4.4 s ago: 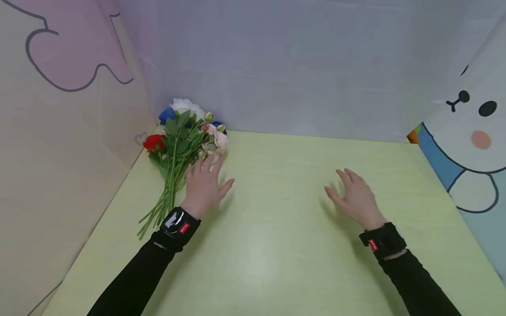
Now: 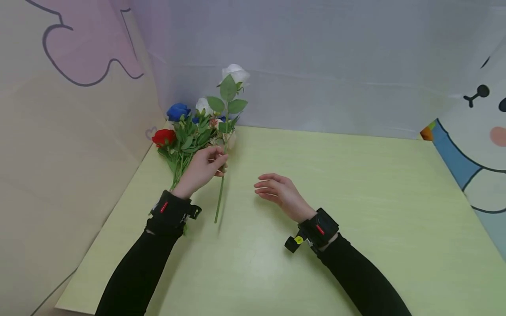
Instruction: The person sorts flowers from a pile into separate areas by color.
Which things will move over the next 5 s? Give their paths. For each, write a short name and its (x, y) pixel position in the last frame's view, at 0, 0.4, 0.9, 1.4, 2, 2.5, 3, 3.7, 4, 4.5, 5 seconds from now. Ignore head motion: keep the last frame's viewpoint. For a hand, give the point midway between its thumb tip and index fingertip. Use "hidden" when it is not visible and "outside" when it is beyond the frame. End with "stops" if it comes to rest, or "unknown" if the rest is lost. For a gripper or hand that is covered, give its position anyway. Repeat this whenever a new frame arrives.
white rose with leafy stem: (228, 111) (247, 118) (259, 129) (261, 134) (263, 137) (278, 144) (308, 148) (366, 152) (390, 155) (405, 159) (402, 162)
left hand: (227, 157) (252, 161) (266, 165) (268, 167) (272, 168) (262, 170) (250, 173) (243, 174) stops
right hand: (261, 179) (267, 185) (267, 187) (264, 191) (273, 190) (293, 193) (325, 192) (379, 193) (400, 194) (416, 206) (419, 205)

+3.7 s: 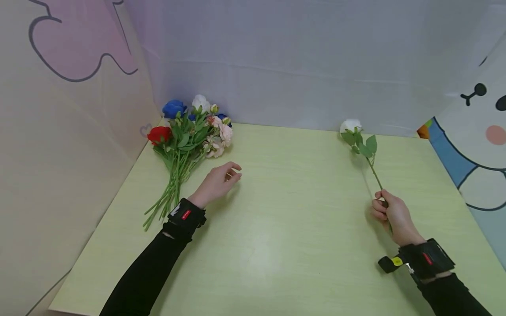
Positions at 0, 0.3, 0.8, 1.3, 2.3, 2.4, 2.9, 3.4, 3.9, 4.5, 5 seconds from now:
white rose with leafy stem: (366, 152) (390, 155) (404, 158) (401, 161) (398, 167) stops
left hand: (241, 173) (240, 173) (239, 173) (238, 173) (237, 173) (237, 174) (235, 173) (232, 170) (221, 165) (196, 163) (175, 168)
right hand: (378, 192) (398, 193) (413, 204) (416, 203) (411, 205) (411, 206) (407, 196) (376, 182) (336, 172) (288, 170) (262, 172)

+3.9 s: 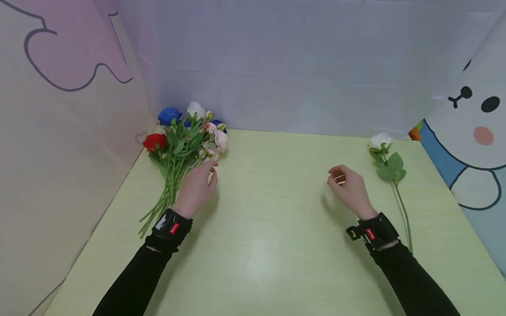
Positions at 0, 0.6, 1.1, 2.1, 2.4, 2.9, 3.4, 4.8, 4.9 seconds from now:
blue rose with leafy stem: (173, 140) (173, 140) (173, 140) (173, 139) (175, 138) (178, 139) (178, 139) (244, 112) (247, 113)
left hand: (216, 170) (191, 169) (170, 174) (170, 179) (170, 177) (179, 171) (183, 173) (254, 160) (257, 160)
right hand: (330, 175) (282, 174) (257, 176) (240, 183) (240, 184) (242, 185) (243, 186) (273, 186) (272, 187)

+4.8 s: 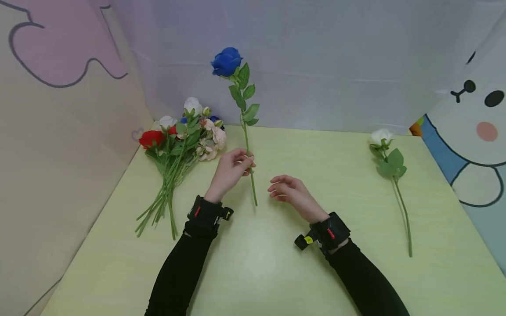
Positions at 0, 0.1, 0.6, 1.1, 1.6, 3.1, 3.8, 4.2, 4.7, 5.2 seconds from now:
blue rose with leafy stem: (242, 109) (244, 109) (252, 119) (261, 126) (261, 129) (338, 153) (345, 153) (344, 156) stops
left hand: (252, 158) (255, 158) (262, 165) (268, 169) (270, 169) (263, 172) stops
right hand: (272, 184) (271, 185) (262, 191) (259, 194) (264, 193) (334, 206) (347, 201) (351, 198) (348, 201) (346, 204)

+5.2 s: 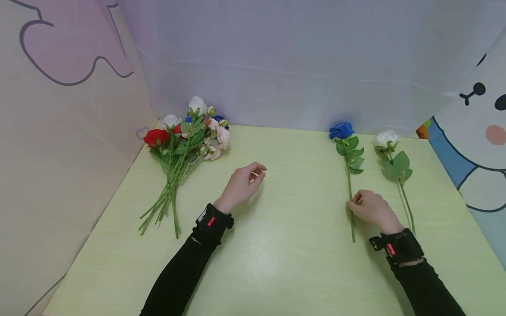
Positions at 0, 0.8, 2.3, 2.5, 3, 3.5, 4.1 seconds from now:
left hand: (264, 172) (252, 167) (194, 161) (183, 162) (175, 170) (175, 175) (173, 179)
right hand: (350, 206) (321, 177) (255, 171) (245, 173) (232, 180) (226, 184) (225, 185)

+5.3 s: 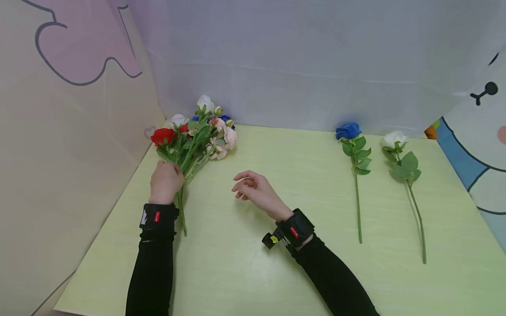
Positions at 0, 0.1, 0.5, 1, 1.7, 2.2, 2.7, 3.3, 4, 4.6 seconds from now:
white rose with leafy stem: (198, 135) (197, 134) (193, 131) (200, 126) (219, 112) (246, 113) (268, 117) (264, 127) (266, 132) (293, 134)
left hand: (176, 176) (176, 173) (177, 167) (183, 160) (208, 153) (239, 155) (265, 166) (271, 172) (273, 170) (259, 169)
right hand: (234, 183) (234, 183) (235, 182) (236, 180) (249, 175) (262, 182) (266, 189) (260, 192) (270, 190) (298, 192)

